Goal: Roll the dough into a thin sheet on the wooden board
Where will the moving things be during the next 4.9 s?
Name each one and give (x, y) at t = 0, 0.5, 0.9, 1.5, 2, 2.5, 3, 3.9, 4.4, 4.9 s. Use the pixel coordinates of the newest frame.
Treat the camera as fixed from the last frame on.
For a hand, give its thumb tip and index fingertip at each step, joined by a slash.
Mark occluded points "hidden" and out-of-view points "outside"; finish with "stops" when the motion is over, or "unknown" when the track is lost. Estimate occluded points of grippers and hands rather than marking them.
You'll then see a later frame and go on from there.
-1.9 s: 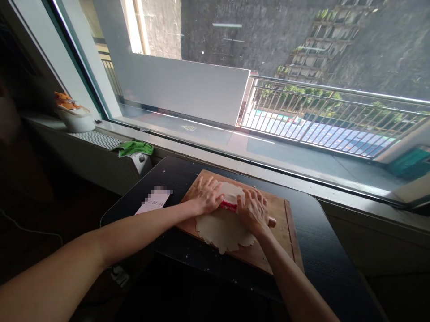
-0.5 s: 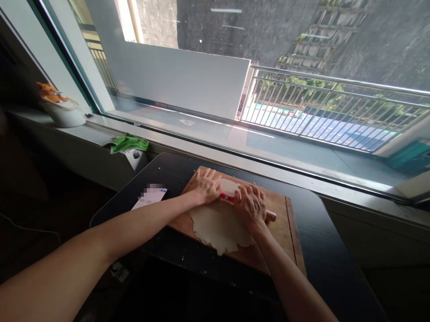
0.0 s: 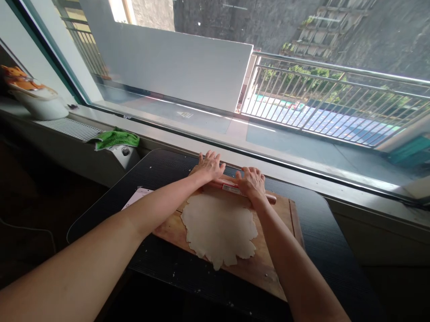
wooden rolling pin with red label: (233, 187) (230, 202) (230, 191) (232, 187) (230, 203) (231, 187) (230, 186) (229, 189) (231, 184) (227, 199)
left hand: (224, 164)/(221, 159) (220, 192)/(219, 180) (225, 176)/(223, 163) (224, 166)/(221, 155) (218, 194)/(218, 180) (224, 169)/(222, 160) (222, 170)/(218, 160) (222, 174)/(220, 165) (223, 163)/(219, 153) (217, 188)/(216, 176)
right hand: (238, 172)/(240, 171) (234, 197)/(237, 190) (235, 179)/(239, 174) (235, 170)/(240, 170) (231, 198)/(237, 189) (234, 172)/(238, 169) (234, 172)/(239, 170) (232, 178)/(236, 175) (235, 166)/(239, 165) (230, 194)/(235, 187)

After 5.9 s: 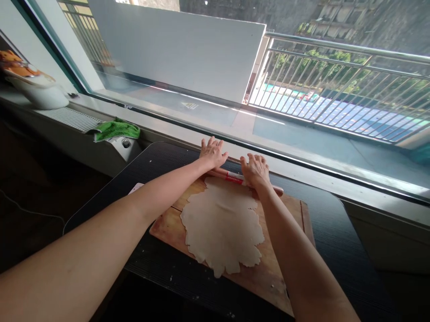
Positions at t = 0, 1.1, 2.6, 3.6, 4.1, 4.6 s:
wooden rolling pin with red label: (235, 178) (235, 199) (234, 197) (230, 212) (272, 205) (287, 208)
sheet of pale dough: (222, 224) (225, 218) (222, 219) (222, 214) (225, 213) (226, 210)
left hand: (228, 153)/(224, 143) (231, 178)/(228, 167) (227, 174)/(226, 160) (221, 194)/(220, 179) (211, 207)/(216, 190) (233, 199)/(236, 184)
right hand: (243, 157)/(246, 156) (247, 180)/(248, 178) (242, 181)/(248, 173) (236, 204)/(242, 194) (275, 220)/(277, 213) (290, 220)/(293, 215)

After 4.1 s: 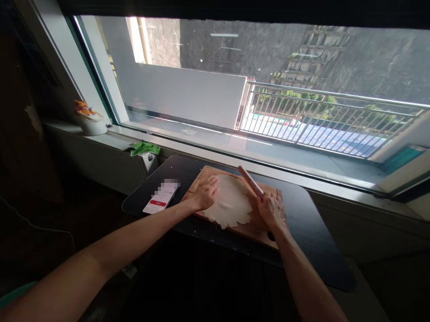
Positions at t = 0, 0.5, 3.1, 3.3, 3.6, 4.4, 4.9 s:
wooden rolling pin with red label: (257, 189) (267, 192) (266, 194) stops
left hand: (217, 190)/(220, 182) (231, 189)/(233, 181) (221, 176)/(218, 179) unknown
right hand: (259, 197)/(261, 195) (269, 198)/(272, 197) (267, 198)/(269, 197) stops

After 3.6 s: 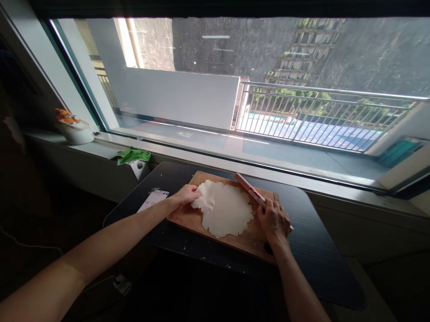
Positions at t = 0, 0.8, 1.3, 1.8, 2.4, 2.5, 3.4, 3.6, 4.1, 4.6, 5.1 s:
wooden rolling pin with red label: (261, 199) (261, 199) (261, 201) (260, 199) (260, 196) (252, 204) (233, 214) (232, 208) (232, 204) stops
sheet of pale dough: (224, 207) (217, 205) (215, 203) (215, 199) (222, 215) (222, 215) (228, 223) stops
left hand: (203, 195)/(202, 196) (196, 190)/(199, 185) (224, 234)/(220, 225) (227, 221)/(228, 220) (198, 193)/(197, 184) (200, 180)/(201, 175) (226, 204)/(228, 195) (227, 198)/(226, 187) (225, 192)/(225, 184) (223, 185)/(222, 180) (223, 184)/(223, 176)
right hand: (262, 205)/(265, 202) (262, 204)/(265, 201) (262, 204)/(264, 201) (262, 205)/(264, 202) (263, 206)/(263, 204) (254, 212)/(257, 212) (238, 200)/(238, 194) (238, 196)/(236, 194) (237, 193)/(238, 186) (235, 189)/(236, 183) (233, 186)/(236, 180)

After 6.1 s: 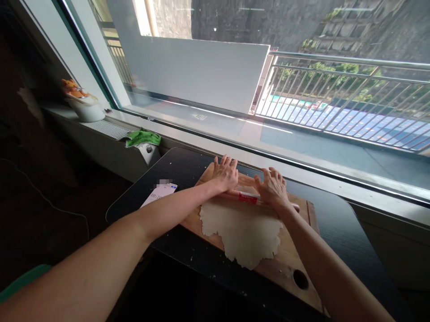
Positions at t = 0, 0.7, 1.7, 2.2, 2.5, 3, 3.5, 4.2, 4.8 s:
wooden rolling pin with red label: (251, 199) (252, 210) (251, 197) (251, 199) (250, 199) (249, 201) (250, 202) (252, 193) (253, 187)
left hand: (237, 171)/(238, 163) (239, 186)/(242, 175) (241, 189)/(247, 183) (240, 183)/(238, 182) (244, 178)/(241, 171) (242, 176)/(243, 167) (242, 177)/(243, 167) (243, 171)/(245, 161) (242, 163)/(242, 156)
right hand: (256, 177)/(260, 171) (256, 192)/(255, 186) (265, 177)/(268, 173) (261, 179)/(259, 173) (259, 185)/(257, 177) (254, 183)/(255, 179) (256, 183)/(256, 177) (258, 176)/(259, 168) (260, 168)/(263, 162)

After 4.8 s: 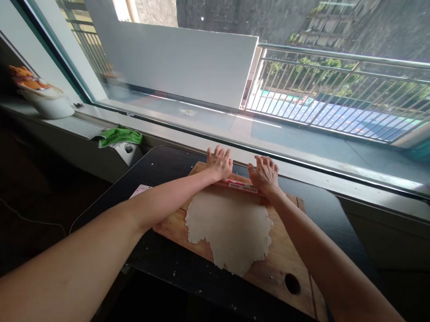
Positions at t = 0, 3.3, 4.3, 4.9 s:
wooden rolling pin with red label: (243, 186) (270, 194) (256, 197) (251, 199)
right hand: (250, 166)/(253, 159) (288, 218)/(287, 212) (257, 183)/(260, 174) (253, 185)/(257, 175)

